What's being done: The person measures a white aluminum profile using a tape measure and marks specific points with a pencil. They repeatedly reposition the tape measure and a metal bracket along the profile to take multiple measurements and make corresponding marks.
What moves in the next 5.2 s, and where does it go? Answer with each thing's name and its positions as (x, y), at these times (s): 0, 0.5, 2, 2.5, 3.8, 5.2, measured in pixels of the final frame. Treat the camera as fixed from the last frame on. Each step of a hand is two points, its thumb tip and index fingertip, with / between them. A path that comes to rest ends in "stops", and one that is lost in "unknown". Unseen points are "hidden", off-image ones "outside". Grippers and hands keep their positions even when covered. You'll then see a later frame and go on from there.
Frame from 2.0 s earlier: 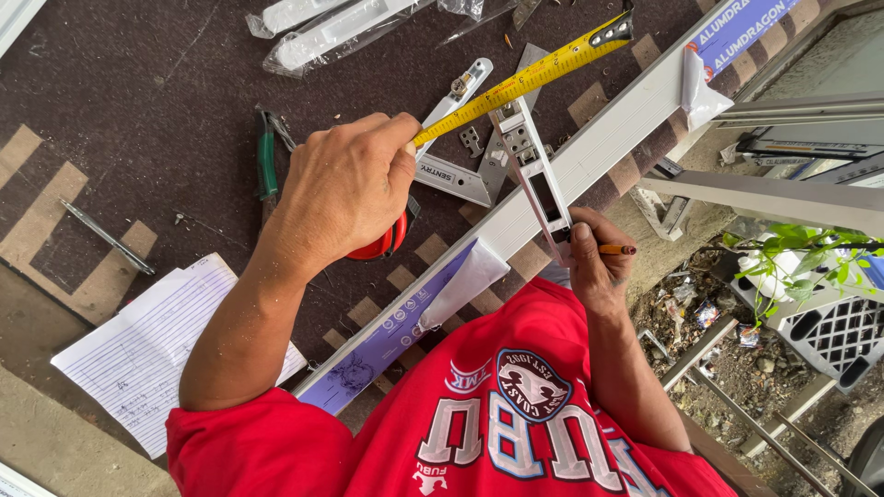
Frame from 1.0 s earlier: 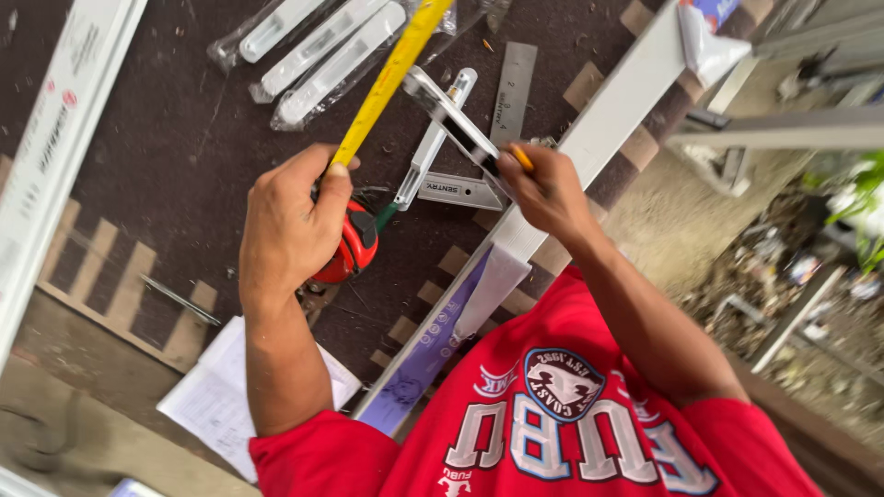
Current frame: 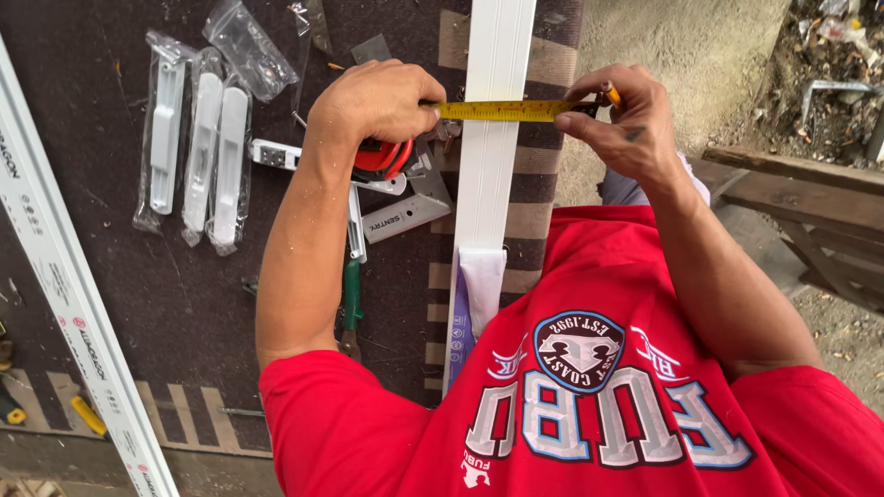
red tape measure with yellow blade: (383, 155) (378, 152) (401, 157) (396, 161) (400, 159) (388, 154)
orange pencil: (610, 95) (603, 96) (623, 92) (712, 123) (591, 174) (585, 171)
left hand: (426, 118)/(435, 116) (424, 109)/(442, 92) (446, 100)/(455, 95) (441, 103)/(455, 98) stops
right hand: (556, 120)/(570, 97) (553, 115)/(566, 99) (565, 108)/(579, 80) (778, 116)/(679, 121) (555, 170)/(542, 159) (548, 168)/(537, 158)

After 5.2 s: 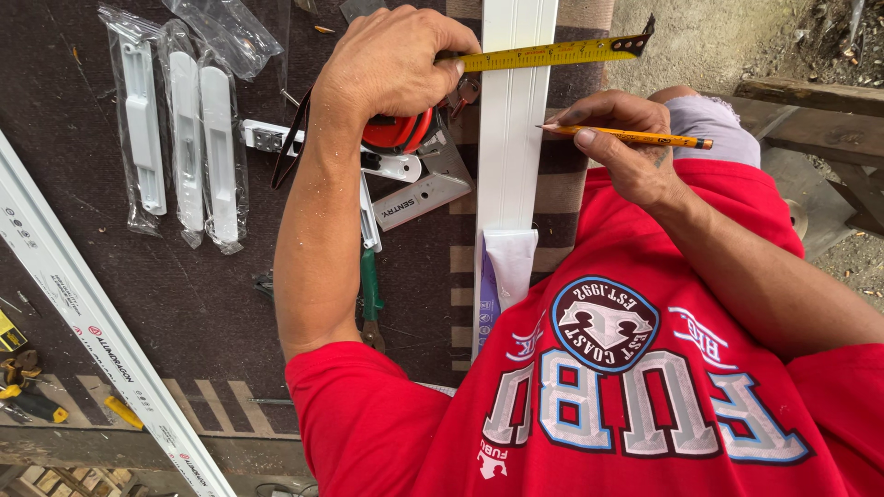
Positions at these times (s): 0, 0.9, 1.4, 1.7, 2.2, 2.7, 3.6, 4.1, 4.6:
red tape measure with yellow blade: (399, 131) (407, 116) (408, 115) (400, 111) (398, 124) (402, 122) (407, 123) (411, 123) (415, 123)
left hand: (450, 66)/(467, 52) (460, 50)/(476, 30) (460, 50)/(474, 32) (453, 42)/(460, 33) (449, 61)/(467, 42) (454, 53)/(468, 37) (461, 52)/(473, 39) stops
right hand: (581, 134)/(568, 122) (584, 132)/(572, 118) (584, 131)/(571, 117) (586, 133)/(573, 119) (582, 133)/(569, 118) (584, 131)/(570, 116) (583, 129)/(571, 115) (582, 128)/(569, 113) (583, 122)/(576, 106)

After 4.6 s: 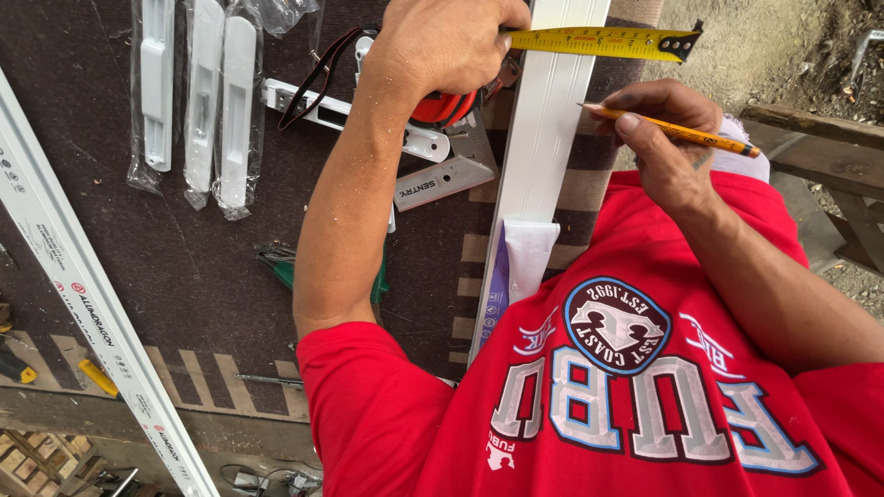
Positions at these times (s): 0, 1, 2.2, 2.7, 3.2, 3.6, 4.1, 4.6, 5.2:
orange pencil: (670, 128) (604, 102) (741, 96) (716, 83) (714, 85) (789, 90) (676, 124) (670, 120) (650, 100)
right hand: (622, 117)/(615, 100) (560, 81)/(562, 73) (691, 56)/(711, 29) (648, 52)/(677, 29) (647, 51)/(672, 30) (759, 38)/outside (634, 109)/(646, 90) (624, 108)/(634, 93) (608, 90)/(613, 69)

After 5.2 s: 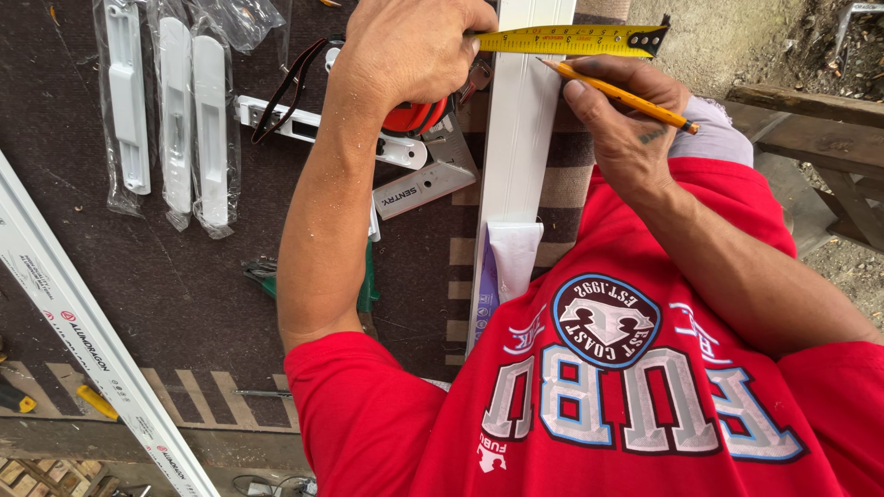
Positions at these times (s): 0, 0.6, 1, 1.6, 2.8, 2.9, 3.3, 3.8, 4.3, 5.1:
red tape measure with yellow blade: (416, 116) (416, 116) (419, 116) (421, 116) (285, 350) (298, 356) (321, 386) (350, 408) (356, 414) (371, 402)
orange pencil: (619, 94) (614, 90) (615, 87) (615, 86) (301, 187) (297, 183) (485, 190) (598, 236) (603, 246) (601, 235)
white metal latch bracket: (307, 124) (307, 124) (307, 124) (307, 124) (307, 124) (301, 117) (428, 118) (516, 132) (524, 126) (534, 105)
left hand: (470, 42)/(480, 31) (471, 41)/(480, 31) (470, 41)/(478, 29) (472, 40)/(481, 28) (222, 304)/(228, 282) (239, 317)/(246, 295) (262, 342)/(259, 310) (312, 337)/(296, 284) (317, 345)/(304, 289) (326, 336)/(310, 277)
right hand: (577, 86)/(581, 64) (568, 81)/(573, 61) (570, 78)/(574, 60) (571, 79)/(575, 62) (334, 211)/(286, 147) (321, 202)/(292, 160) (442, 239)/(414, 186) (512, 232)/(493, 209) (514, 241)/(501, 216) (522, 239)/(505, 204)

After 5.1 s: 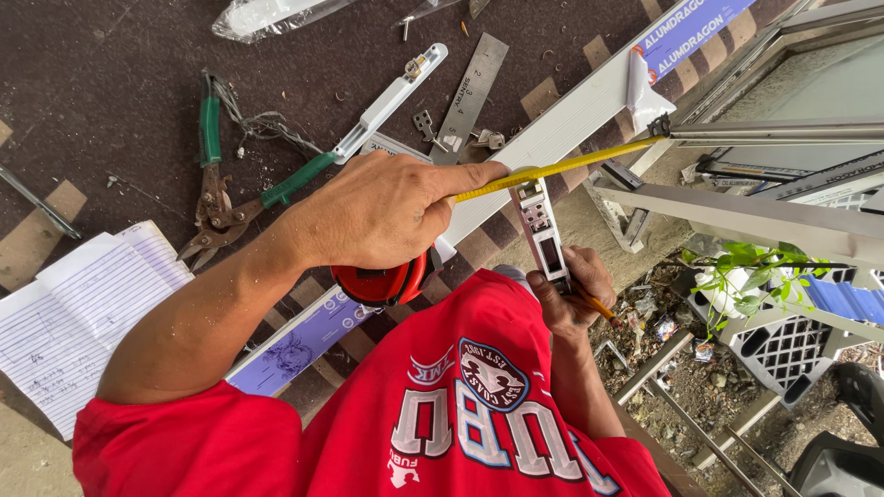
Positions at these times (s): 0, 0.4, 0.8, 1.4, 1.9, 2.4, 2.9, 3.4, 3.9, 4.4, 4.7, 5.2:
red tape measure with yellow blade: (381, 279) (380, 277) (385, 273) (394, 265) (390, 269) (386, 273) (390, 272) (386, 271) stops
white metal latch bracket: (540, 232) (539, 228) (535, 232) (519, 232) (524, 229) (543, 230) (547, 228) (535, 228) stops
left hand: (444, 200)/(497, 162) (441, 197)/(495, 156) (442, 198)/(499, 153) (453, 195)/(514, 146) (450, 196)/(507, 152) (442, 199)/(499, 158) (443, 197)/(500, 159) (441, 198)/(495, 157) stops

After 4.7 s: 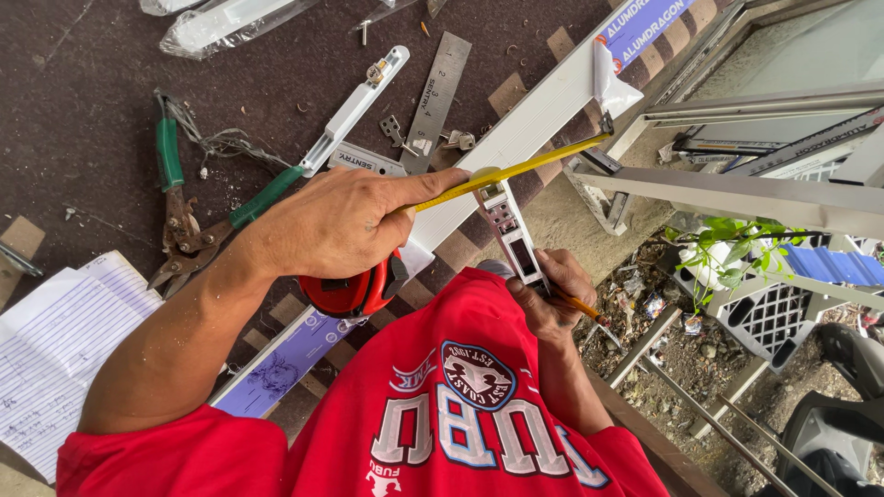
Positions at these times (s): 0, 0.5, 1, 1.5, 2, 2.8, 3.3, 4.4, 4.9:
left hand: (405, 214)/(463, 160) (405, 215)/(457, 161) (395, 212)/(457, 163) (396, 211)/(460, 164) (396, 214)/(448, 163) (396, 212)/(452, 159) (394, 211)/(453, 155) (387, 204)/(446, 156) (385, 209)/(437, 157)
right hand: (510, 286)/(539, 255) (510, 282)/(539, 253) (511, 285)/(542, 255) (512, 286)/(542, 258) (504, 283)/(533, 254) (502, 281)/(527, 252) (502, 281)/(526, 252) (506, 282)/(535, 254) (495, 280)/(518, 251)

